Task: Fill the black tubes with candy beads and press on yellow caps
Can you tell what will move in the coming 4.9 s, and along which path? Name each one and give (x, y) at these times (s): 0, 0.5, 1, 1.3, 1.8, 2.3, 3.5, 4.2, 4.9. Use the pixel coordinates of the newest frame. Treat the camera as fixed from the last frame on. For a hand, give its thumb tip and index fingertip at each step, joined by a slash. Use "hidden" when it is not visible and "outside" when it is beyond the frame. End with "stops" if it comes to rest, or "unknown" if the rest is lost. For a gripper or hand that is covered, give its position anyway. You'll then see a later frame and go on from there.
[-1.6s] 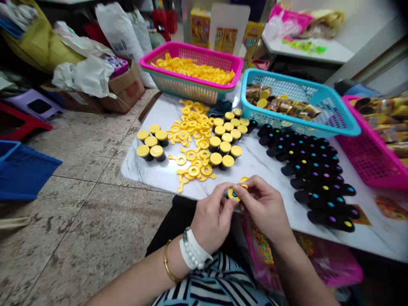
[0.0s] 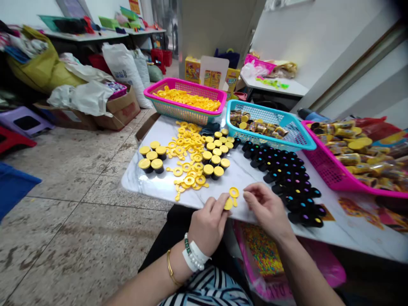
black tube: (188, 193) (158, 184) (162, 181) stops
yellow cap: (228, 204) (157, 178) (159, 175) stops
yellow cap: (234, 193) (232, 201) (234, 204) hidden hidden hidden (233, 193) (236, 197) (234, 201)
left hand: (229, 209)/(229, 194) (161, 184)/(151, 181) (223, 191)/(220, 179) (247, 204)/(244, 205) (244, 202)/(241, 205) (230, 202)/(236, 185) (241, 202)/(234, 198) (234, 191)/(235, 207) (234, 190)/(231, 202)
right hand: (242, 191)/(243, 192) (230, 219)/(231, 201) (238, 212)/(234, 208) (255, 170)/(252, 164) (240, 141)/(239, 139) (237, 202)/(237, 207) (235, 188)/(240, 193) (241, 186)/(237, 191) (233, 196)/(237, 192)

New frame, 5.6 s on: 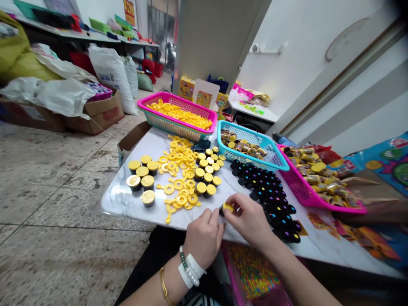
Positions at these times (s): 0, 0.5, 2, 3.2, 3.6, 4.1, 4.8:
yellow cap: (228, 207) (227, 165) stops
black tube: (222, 212) (224, 169) stops
black tube: hidden hidden (236, 170) (240, 205) (240, 205) (240, 204) (218, 224)
yellow cap: (171, 208) (171, 208) (171, 208) (168, 213) (199, 235) (245, 267) (228, 234)
black tube: hidden hidden (247, 181) (246, 215) stops
left hand: (221, 224)/(221, 213) (221, 222)/(220, 218) (222, 224)/(222, 219) (164, 221)/(166, 213) (219, 255)/(228, 253) (240, 210)/(247, 191) (222, 228)/(224, 216)
right hand: (229, 207)/(229, 206) (236, 163)/(238, 164) (241, 176)/(241, 177) (250, 221)/(249, 215) (223, 252)/(211, 243) (253, 258)/(248, 264) (231, 234)/(228, 219)

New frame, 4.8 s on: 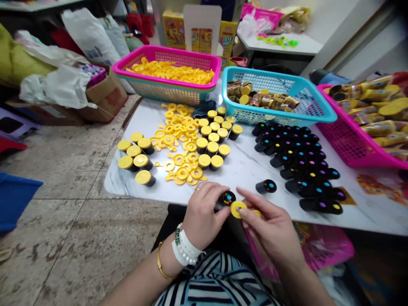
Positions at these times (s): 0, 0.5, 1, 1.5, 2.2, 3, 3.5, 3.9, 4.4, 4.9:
black tube: (226, 200) (222, 204) (223, 204) hidden hidden (226, 205) (237, 166) (238, 145) stops
yellow cap: (238, 209) (229, 201) (229, 201) (228, 199) (229, 202) (231, 205) (245, 162) (238, 150) (232, 138) (233, 138)
left hand: (230, 204)/(231, 191) (226, 205)/(228, 198) (225, 211)/(230, 193) (230, 203)/(230, 195) (229, 208)/(232, 194) (232, 212)/(226, 203) (227, 208)/(224, 187) (225, 206)/(223, 197) stops
right hand: (240, 212)/(237, 195) (229, 195)/(230, 194) (232, 196)/(232, 196) (233, 194)/(232, 196) (248, 200)/(237, 199) (224, 213)/(229, 196) (241, 170)/(237, 162) (236, 139)/(242, 125) (232, 142)/(236, 140) (235, 146)/(239, 139)

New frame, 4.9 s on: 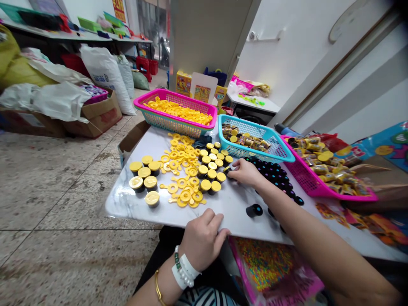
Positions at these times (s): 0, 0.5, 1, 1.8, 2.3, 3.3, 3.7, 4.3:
black tube: (229, 173) (229, 172) (227, 164) stops
yellow cap: (228, 167) (231, 166) (230, 159) stops
black tube: (254, 211) (254, 211) (254, 211) (240, 216) (223, 214) (233, 204) (232, 207) (232, 208)
yellow cap: hidden hidden hidden hidden hidden (247, 208) (240, 204) (238, 205)
left hand: (226, 230)/(224, 221) (227, 231)/(226, 222) (226, 233)/(226, 223) (218, 227)/(213, 209) (192, 206)/(189, 192) (236, 218)/(232, 197) (235, 214)/(234, 204) (233, 213)/(235, 203)
right hand: (230, 175)/(232, 169) (229, 172)/(231, 169) (235, 168)/(239, 162) (238, 220)/(239, 213) (223, 220)/(221, 207) (249, 212)/(248, 219) (240, 205)/(240, 210) (242, 200)/(238, 202)

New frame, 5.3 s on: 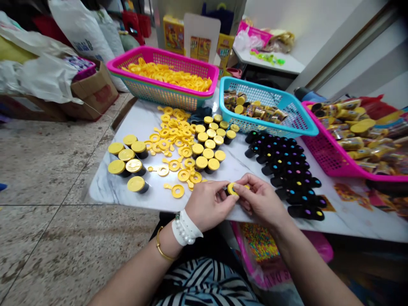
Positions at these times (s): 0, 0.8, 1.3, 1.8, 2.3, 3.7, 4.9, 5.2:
black tube: (228, 191) (230, 195) (230, 195) (231, 199) (227, 147) stops
yellow cap: (233, 190) (237, 191) (236, 193) (236, 195) (230, 141) stops
black tube: hidden hidden hidden hidden hidden (186, 205) (229, 197) (225, 193)
yellow cap: hidden hidden hidden hidden hidden (207, 188) (249, 195) (231, 192)
left hand: (236, 195)/(236, 191) (237, 199)/(237, 186) (239, 203)/(236, 199) (235, 202)/(228, 194) (231, 205)/(229, 193) (191, 209)/(189, 192) (231, 204)/(234, 192) (230, 197)/(230, 188)
right hand: (235, 184)/(239, 188) (250, 183)/(240, 184) (240, 185)/(238, 186) (231, 205)/(229, 195) (240, 153)/(245, 143) (206, 199)/(205, 187) (249, 190)/(244, 189) (234, 188)/(233, 188)

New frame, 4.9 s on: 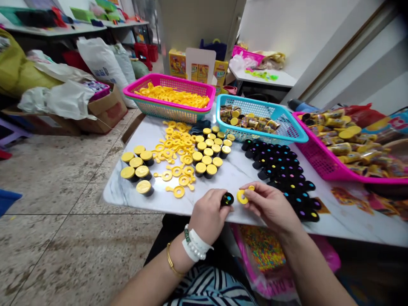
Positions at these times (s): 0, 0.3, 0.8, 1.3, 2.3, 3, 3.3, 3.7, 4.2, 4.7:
black tube: (226, 200) (223, 196) (224, 193) (223, 194) (225, 192) (228, 186) (225, 165) stops
yellow cap: (243, 196) (227, 194) (229, 190) (229, 191) (229, 189) (233, 181) (228, 159) stops
yellow cap: hidden hidden hidden hidden (197, 188) (197, 188) (197, 189) (214, 213) (266, 220) (249, 222)
left hand: (228, 206)/(230, 195) (227, 199)/(227, 191) (228, 197)/(228, 189) (228, 197)/(224, 180) (233, 196)/(230, 189) (225, 200)/(224, 180) (216, 205)/(214, 193) (214, 224)/(220, 215) (270, 198)/(270, 197) (268, 176)/(263, 168)
right hand: (242, 191)/(239, 191) (229, 189)/(229, 191) (229, 185)/(234, 188) (229, 185)/(236, 189) (244, 183)/(240, 189) (228, 188)/(232, 183) (229, 176)/(234, 169) (237, 225)/(232, 208) (273, 220)/(267, 221) (260, 223)/(255, 224)

